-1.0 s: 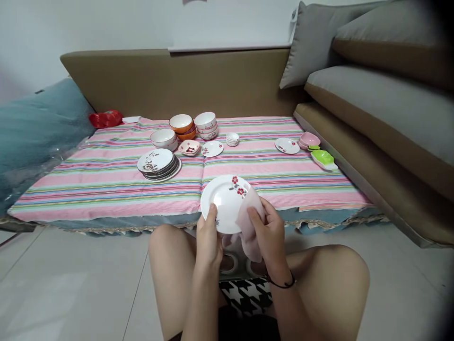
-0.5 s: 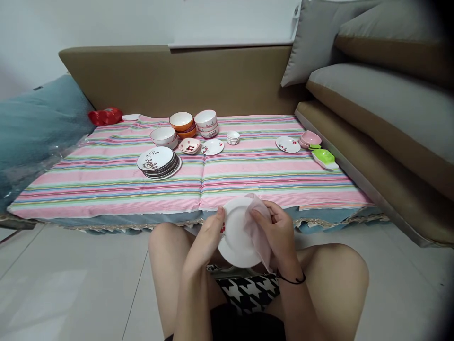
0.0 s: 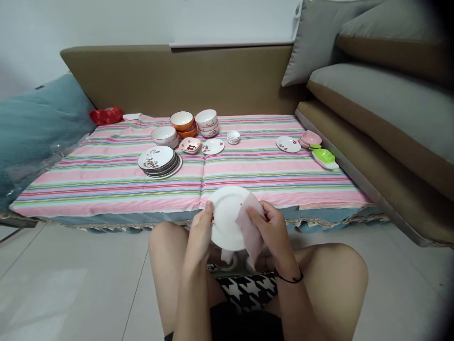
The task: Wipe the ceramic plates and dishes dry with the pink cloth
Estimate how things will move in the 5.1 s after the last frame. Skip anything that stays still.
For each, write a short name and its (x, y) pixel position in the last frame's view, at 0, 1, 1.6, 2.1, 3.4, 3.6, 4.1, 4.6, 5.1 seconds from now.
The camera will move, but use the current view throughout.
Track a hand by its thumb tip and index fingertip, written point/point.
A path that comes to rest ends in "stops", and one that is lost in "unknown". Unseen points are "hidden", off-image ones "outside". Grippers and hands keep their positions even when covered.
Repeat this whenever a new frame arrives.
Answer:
white plate with red flowers: (233, 218) (235, 224) (226, 244) (238, 212) (247, 236) (243, 229) (247, 216) (237, 210) (249, 230)
pink cloth: (250, 227) (249, 232) (245, 248) (249, 230) (265, 233) (260, 230) (262, 221) (257, 218) (265, 224)
right hand: (248, 208)/(252, 215) (248, 211)/(253, 218) (238, 219)/(249, 226) (252, 210)/(254, 211) (254, 216)/(255, 218) (253, 211)/(253, 212) (259, 206)/(257, 204) (255, 205)/(255, 207) (259, 210)/(265, 219)

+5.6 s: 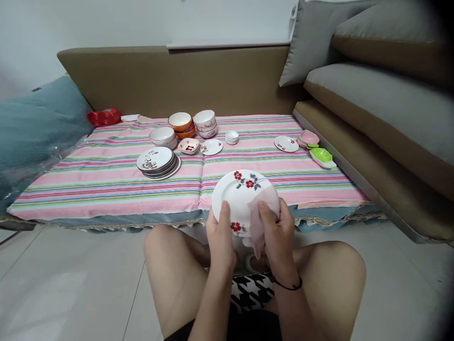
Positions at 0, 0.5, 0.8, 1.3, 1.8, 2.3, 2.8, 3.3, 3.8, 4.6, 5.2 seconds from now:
white plate with red flowers: (245, 204) (236, 207) (249, 200) (251, 227) (249, 221) (240, 222) (240, 220) (243, 221) (231, 220) (237, 227) (227, 219)
pink cloth: (261, 218) (257, 218) (263, 223) (269, 238) (268, 242) (259, 230) (255, 220) (265, 219) (229, 223) (239, 238) (227, 214)
left hand: (226, 202)/(228, 200) (214, 200)/(224, 207) (228, 203)/(230, 198) (238, 230)/(240, 225) (241, 233)/(239, 238) (237, 214)/(226, 223) (225, 203)/(238, 204) (226, 203)/(237, 205) (214, 200)/(225, 203) (234, 213)/(237, 216) (205, 202)/(221, 195)
right hand: (262, 202)/(263, 205) (255, 204)/(256, 210) (265, 201)/(263, 204) (258, 210)/(252, 204) (270, 199)/(251, 200) (273, 202)/(260, 208) (260, 206)/(257, 186) (270, 207)/(262, 193) (236, 214)/(227, 201) (247, 207)/(240, 191) (216, 220)/(217, 197)

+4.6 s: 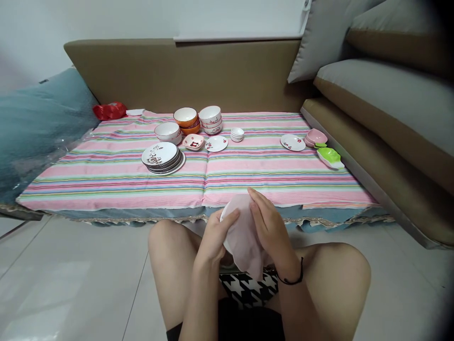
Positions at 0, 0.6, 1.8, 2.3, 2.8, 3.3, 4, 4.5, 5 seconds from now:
white plate with red flowers: (243, 224) (232, 217) (232, 215) (229, 213) (224, 217) hidden hidden (223, 209) (212, 212)
pink cloth: (245, 236) (233, 211) (237, 211) (231, 207) (228, 214) (231, 229) (230, 228) (222, 212) (215, 214)
left hand: (240, 210)/(243, 213) (210, 198)/(226, 192) (207, 206)/(237, 195) (202, 203)/(234, 190) (217, 230)/(218, 210) unknown
right hand: (254, 205)/(247, 189) (222, 217)/(224, 193) (235, 209)/(235, 187) (229, 219)/(223, 195) (221, 253)/(201, 241) (234, 211)/(234, 186) (228, 205)/(225, 183) (220, 227)/(219, 197) (213, 239)/(203, 215)

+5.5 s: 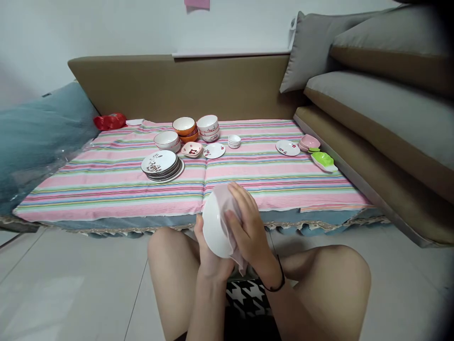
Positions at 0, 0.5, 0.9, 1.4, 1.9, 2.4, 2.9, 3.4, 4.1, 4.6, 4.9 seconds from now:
white plate with red flowers: (223, 223) (213, 218) (249, 201) (241, 218) (236, 226) (216, 230) (209, 229) (223, 208) (212, 198) (279, 189) (292, 154)
pink cloth: (231, 222) (225, 223) (262, 219) (276, 218) (244, 235) (216, 256) (217, 247) (238, 215) (241, 179) (242, 180) (240, 185)
left hand: (198, 212)/(224, 200) (178, 221)/(221, 198) (228, 209)/(226, 195) (227, 210)/(231, 215) (225, 213)/(230, 219) (200, 216)/(209, 212) (191, 216)/(204, 215) (214, 233)/(208, 215) (201, 189)/(207, 199) (243, 177)/(248, 193) (231, 172)/(236, 189)
right hand: (228, 213)/(228, 187) (221, 253)/(219, 210) (259, 207)/(257, 205) (300, 191)/(283, 204) (242, 224)/(227, 211) (194, 290)/(200, 240) (205, 268)/(198, 241) (260, 174)/(248, 179) (250, 155)/(241, 158) (289, 190)/(288, 198) (297, 160)/(296, 162)

